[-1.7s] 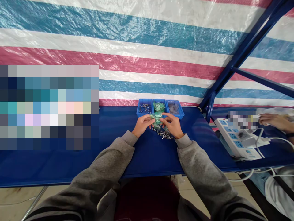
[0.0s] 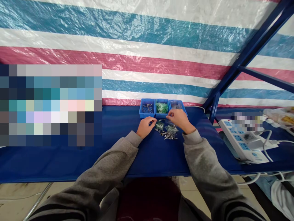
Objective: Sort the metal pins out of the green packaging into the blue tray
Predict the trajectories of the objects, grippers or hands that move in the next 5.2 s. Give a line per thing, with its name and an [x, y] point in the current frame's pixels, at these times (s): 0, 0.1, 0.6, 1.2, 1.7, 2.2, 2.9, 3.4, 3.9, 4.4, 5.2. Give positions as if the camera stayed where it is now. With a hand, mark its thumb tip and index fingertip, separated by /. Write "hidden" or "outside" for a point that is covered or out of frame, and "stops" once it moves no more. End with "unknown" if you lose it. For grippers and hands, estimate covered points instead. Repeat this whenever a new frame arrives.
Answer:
clear plastic packet: [171, 130] [170, 130] [163, 118] [160, 122] stops
left hand: [156, 122]/[158, 123] [156, 123]/[158, 123] [160, 123]/[159, 115] [159, 122]/[158, 119] [160, 122]/[159, 123] [160, 122]/[159, 121] [158, 121]/[157, 121] [158, 118]/[155, 124] [159, 121]/[158, 121] [161, 122]/[158, 126] [158, 119]/[156, 121]
right hand: [166, 116]/[168, 117] [166, 123]/[168, 121] [168, 117]/[166, 118] [162, 121]/[161, 121] [161, 121]/[161, 122] [161, 122]/[160, 117] [161, 122]/[160, 119] [160, 125]/[156, 119] [163, 119]/[160, 120] [161, 120]/[161, 119] [163, 121]/[159, 116]

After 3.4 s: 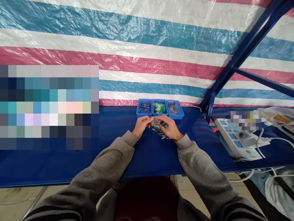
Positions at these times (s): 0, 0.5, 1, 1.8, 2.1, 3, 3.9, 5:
clear plastic packet: [156, 122] [157, 122] [158, 122] [157, 120] [160, 123] [166, 128] [165, 130] hidden
pile of metal pins: [162, 134] [162, 134] [162, 134] [162, 134] [162, 134] [162, 134] [163, 134] [157, 127]
left hand: [155, 118]/[152, 124] [156, 121]/[155, 121] [158, 122]/[156, 126] [155, 119]/[154, 121] [151, 113]/[151, 120] [160, 133]/[161, 127] [161, 143]/[163, 123] [153, 130]/[155, 126]
right hand: [157, 125]/[154, 119] [160, 119]/[157, 120] [159, 120]/[158, 119] [160, 121]/[156, 116] [160, 119]/[161, 121] [162, 128]/[164, 125] [164, 142]/[164, 122] [156, 133]/[159, 119]

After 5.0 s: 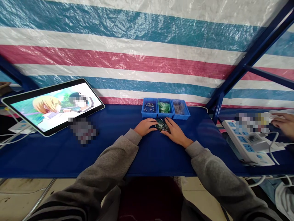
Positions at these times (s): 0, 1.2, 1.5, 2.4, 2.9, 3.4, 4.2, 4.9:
metal pin: hidden hidden hidden hidden [161, 113] [161, 116] [159, 119] [160, 118]
left hand: [158, 129]/[159, 125] [162, 132]/[160, 127] [161, 132]/[159, 129] [160, 124]/[160, 126] [160, 112]/[159, 113] [159, 116]/[159, 115] [158, 116]/[156, 123] [159, 117]/[157, 122]
right hand: [161, 132]/[163, 118] [167, 129]/[167, 125] [168, 126]/[167, 127] [169, 125]/[168, 125] [164, 112]/[163, 114] [164, 116]/[164, 117] [161, 120]/[161, 120] [162, 118]/[161, 119]

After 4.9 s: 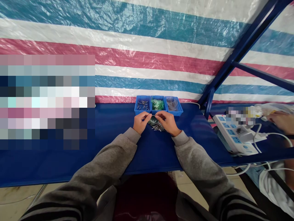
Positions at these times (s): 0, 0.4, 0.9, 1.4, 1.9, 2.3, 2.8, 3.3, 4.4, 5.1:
green plastic packet: [153, 121] [153, 121] [153, 121] [153, 121] [153, 121] [153, 121] [153, 121] [153, 121] [152, 115] [155, 114]
metal pin: [153, 115] [153, 115] [153, 115] [154, 115] [155, 111] [153, 116] [153, 115] [145, 107] hidden hidden
left hand: [152, 114]/[151, 120] [151, 113]/[151, 119] [151, 115]/[151, 116] [154, 116]/[152, 114] [152, 115]/[153, 112] [153, 116]/[153, 111] [152, 114]/[152, 115] [145, 106]/[144, 110] [149, 113]/[151, 112] [152, 117]/[153, 108]

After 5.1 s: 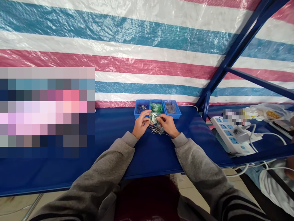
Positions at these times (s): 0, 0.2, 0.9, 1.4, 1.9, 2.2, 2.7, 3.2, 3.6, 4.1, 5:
green plastic packet: [154, 118] [155, 118] [154, 118] [154, 120] [155, 118] [154, 119] [153, 120] [156, 119] [154, 119] [156, 116] [157, 109]
left hand: [152, 121]/[152, 112] [152, 122]/[154, 118] [153, 119]/[152, 119] [152, 117]/[150, 111] [155, 121]/[153, 122] [153, 120]/[151, 116] [153, 118]/[150, 117] [157, 125]/[157, 120] [151, 116]/[152, 115] [149, 115]/[149, 116] [152, 120]/[153, 121]
right hand: [156, 117]/[159, 122] [155, 118]/[154, 116] [156, 117]/[155, 116] [155, 121]/[151, 117] [156, 117]/[156, 113] [155, 118]/[156, 122] [157, 118]/[155, 114] [158, 115]/[158, 114] [156, 119]/[154, 117] [158, 115]/[158, 116] [163, 108]/[162, 109]

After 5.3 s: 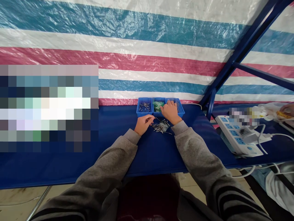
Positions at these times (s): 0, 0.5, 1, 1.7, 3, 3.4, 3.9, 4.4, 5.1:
metal pin: hidden [159, 123] [158, 120] [158, 122] [156, 118] [156, 117] [157, 117] [162, 115] [162, 115]
left hand: [155, 118]/[155, 120] [154, 122]/[155, 121] [151, 123]/[151, 123] [157, 125]/[155, 124] [154, 117]/[153, 121] [154, 117]/[154, 121] [155, 118]/[154, 118] [155, 120]/[156, 121] [157, 120]/[158, 118]
right hand: [161, 106]/[164, 108] [161, 122]/[162, 122] [161, 122]/[161, 122] [160, 121]/[161, 122] [159, 118]/[159, 120] [159, 117]/[159, 119] [159, 117]/[160, 122] [163, 113]/[161, 118] [163, 114]/[161, 118]

